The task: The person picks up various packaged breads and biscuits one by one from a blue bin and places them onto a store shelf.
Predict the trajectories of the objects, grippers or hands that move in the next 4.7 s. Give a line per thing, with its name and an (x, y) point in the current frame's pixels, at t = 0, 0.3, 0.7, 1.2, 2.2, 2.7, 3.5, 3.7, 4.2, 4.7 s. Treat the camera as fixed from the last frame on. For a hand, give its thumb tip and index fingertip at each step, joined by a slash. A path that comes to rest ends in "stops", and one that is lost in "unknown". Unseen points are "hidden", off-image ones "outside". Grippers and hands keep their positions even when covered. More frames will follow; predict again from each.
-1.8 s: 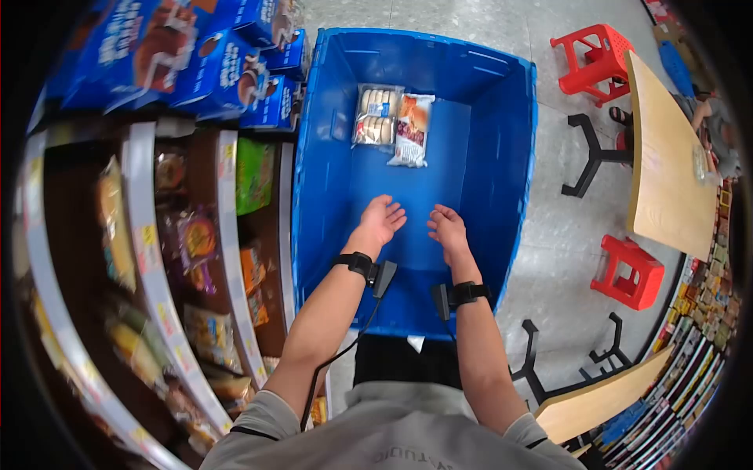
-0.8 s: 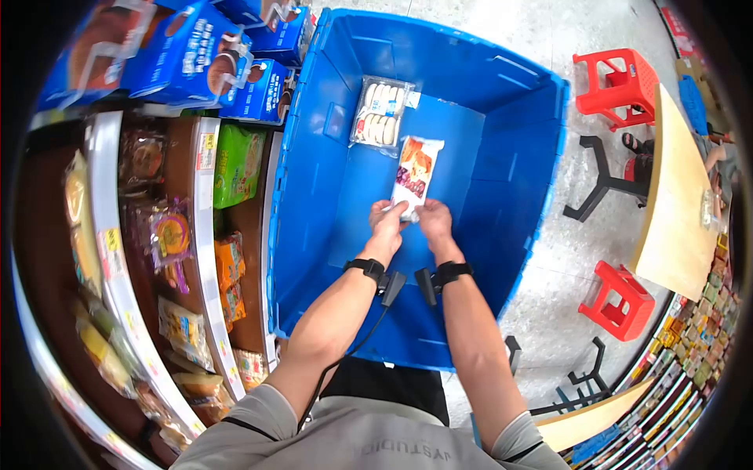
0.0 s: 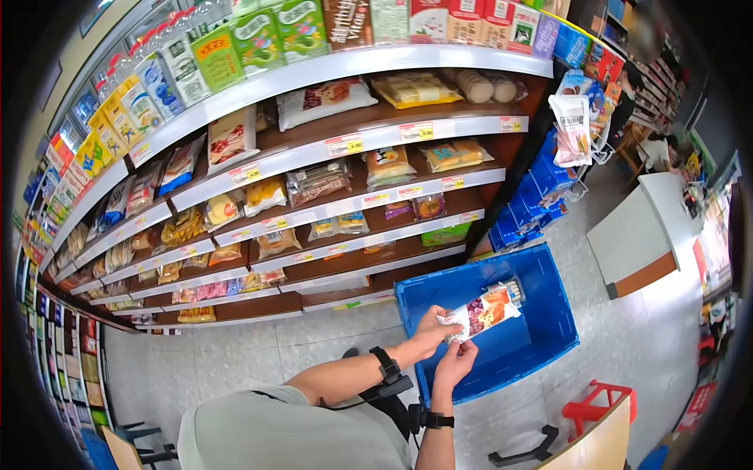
white packet of cranberry bread: (481, 314) (422, 295) (310, 251) (308, 152) (324, 115) stops
left hand: (461, 327)/(449, 314) (402, 311)/(388, 298) (277, 274)/(265, 254) (279, 168)/(261, 127) (294, 116)/(286, 104) (294, 118)/(281, 103) (301, 209)/(302, 184) (311, 258)/(317, 240) (369, 341)/(378, 328) (451, 348)/(457, 340)
right hand: (457, 340)/(463, 338) (399, 327)/(408, 324) (326, 307)/(337, 290) (352, 171)/(352, 157) (346, 131)/(358, 110) (331, 132)/(341, 102) (326, 229)/(330, 211) (330, 277)/(335, 263) (388, 354)/(396, 347) (463, 357)/(463, 353)

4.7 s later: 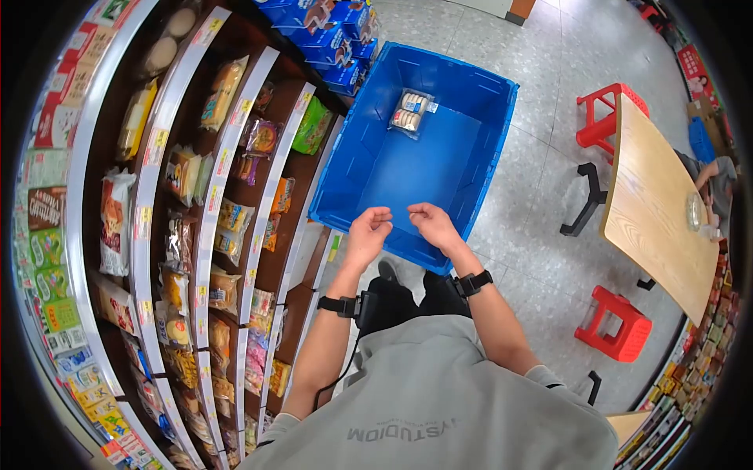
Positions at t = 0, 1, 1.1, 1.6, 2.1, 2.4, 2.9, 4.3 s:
clear box of milk biscuits: (409, 113) (410, 109) (410, 109) (408, 112) (426, 145) (357, 122) (159, 76) (147, 39)
left hand: (388, 223)/(387, 210) (403, 127)/(396, 127) (404, 126)/(396, 126) (402, 128)/(400, 123) (405, 166)/(403, 149) (325, 152)/(326, 133) (130, 120)/(141, 108) (115, 74)/(120, 66)
right hand: (411, 215)/(410, 210) (424, 160)/(423, 161) (428, 159)/(427, 160) (440, 157)/(439, 157) (456, 144)/(458, 141) (401, 116)/(402, 102) (185, 76)/(217, 28) (156, 52)/(155, 27)

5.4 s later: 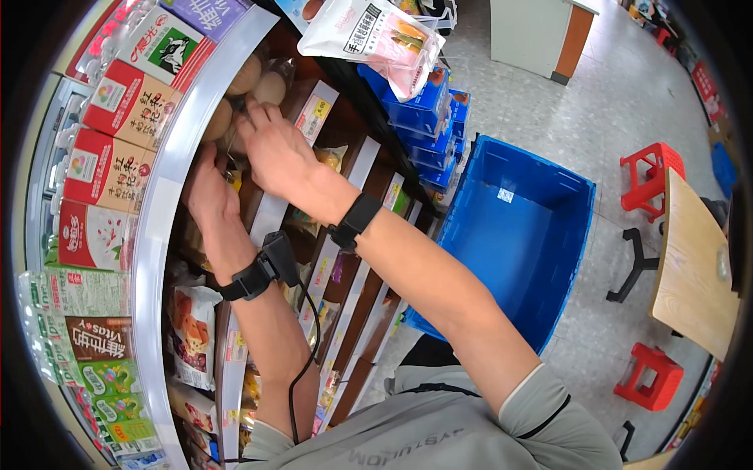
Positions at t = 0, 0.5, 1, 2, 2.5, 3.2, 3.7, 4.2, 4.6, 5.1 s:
clear box of milk biscuits: (229, 103) (229, 105) (229, 105) (229, 105) (240, 113) (242, 107) (258, 151) (450, 302) (507, 261) (496, 229)
left hand: (210, 140)/(195, 132) (262, 240)/(234, 220) (464, 362)/(458, 350) (341, 343)/(322, 310) (239, 173)/(201, 164) (224, 151)/(198, 138) (254, 244)/(211, 219) (414, 356)/(404, 315) (485, 282)/(488, 274) (474, 237)/(480, 241)
right hand: (262, 156)/(245, 117) (452, 256)/(445, 237) (556, 351)/(554, 343) (423, 289)/(411, 269) (268, 79)/(275, 53) (262, 70)/(272, 46) (343, 109)/(311, 107) (522, 269)/(509, 259) (538, 238)/(533, 237) (517, 214)/(517, 216)

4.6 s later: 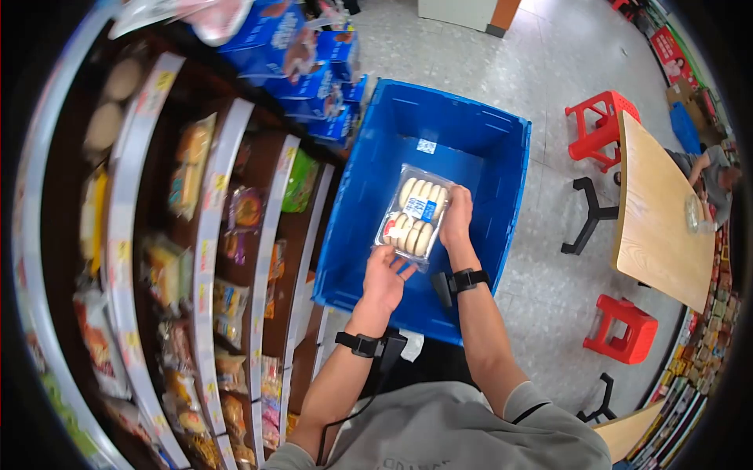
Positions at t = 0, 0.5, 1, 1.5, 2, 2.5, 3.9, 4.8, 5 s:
clear box of milk biscuits: (415, 216) (415, 184) (410, 169) (407, 158) stops
left hand: (390, 245)/(396, 234) (389, 194)/(399, 199) (388, 183)/(392, 186) (398, 193)/(399, 195) (350, 231)/(353, 223) (115, 326)/(90, 305) (80, 299)/(79, 297) (92, 334)/(81, 325) (104, 386)/(95, 383)
right hand: (456, 185)/(451, 185) (440, 164)/(441, 167) (433, 158)/(437, 155) (428, 158)/(438, 151) (419, 166)/(419, 161) (155, 208)/(152, 188) (92, 245)/(107, 238) (96, 287)/(92, 259) (100, 327)/(95, 302)

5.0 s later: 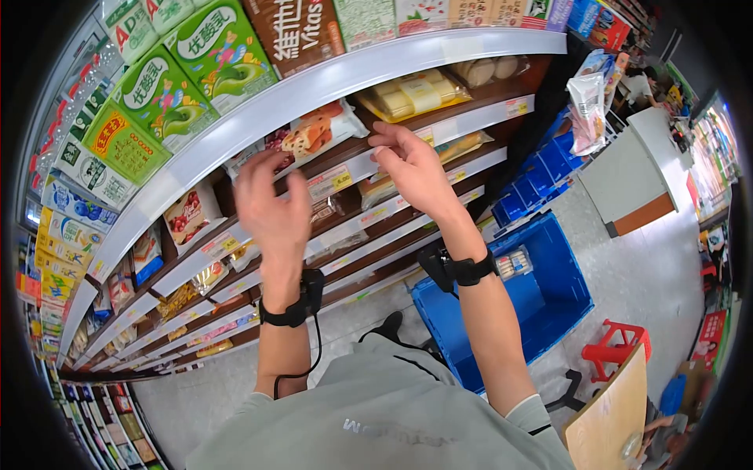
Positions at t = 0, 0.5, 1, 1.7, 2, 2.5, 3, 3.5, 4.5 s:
white packet of cranberry bread: (296, 141) (294, 146) (287, 148) (317, 183) (401, 214) (510, 295) (504, 298) (517, 287) (520, 285)
left hand: (290, 170)/(282, 154) (250, 175)/(225, 164) (251, 176)/(222, 154) (276, 208)/(234, 182) (362, 234)/(328, 189) (502, 298)/(499, 284) (496, 291)/(494, 293) (503, 288)/(502, 289) (469, 297)/(467, 291)
right hand: (379, 150)/(376, 130) (345, 141)/(360, 121) (341, 145)/(349, 128) (379, 187)/(388, 156) (450, 224)/(466, 194) (537, 303)/(533, 299) (526, 297)/(523, 299) (532, 289)/(536, 287) (514, 283)/(511, 277)

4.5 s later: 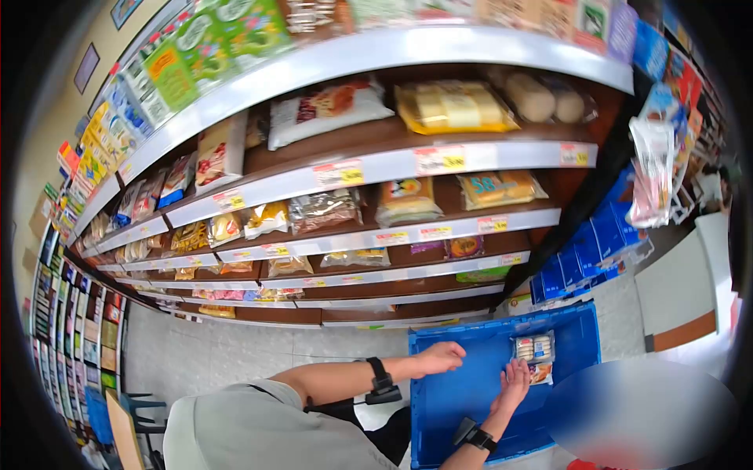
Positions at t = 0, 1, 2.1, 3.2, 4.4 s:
packet of red bean cake: (220, 153) (215, 160) (233, 225) (524, 403) (529, 399)
left hand: (462, 362)/(465, 357) (189, 182)/(190, 164) (201, 245)/(205, 219) (515, 399)/(525, 390) (503, 399)/(511, 393)
right hand: (520, 367)/(521, 360) (218, 159)/(243, 138) (228, 261)/(245, 235) (515, 420)/(507, 425) (515, 407)/(513, 406)

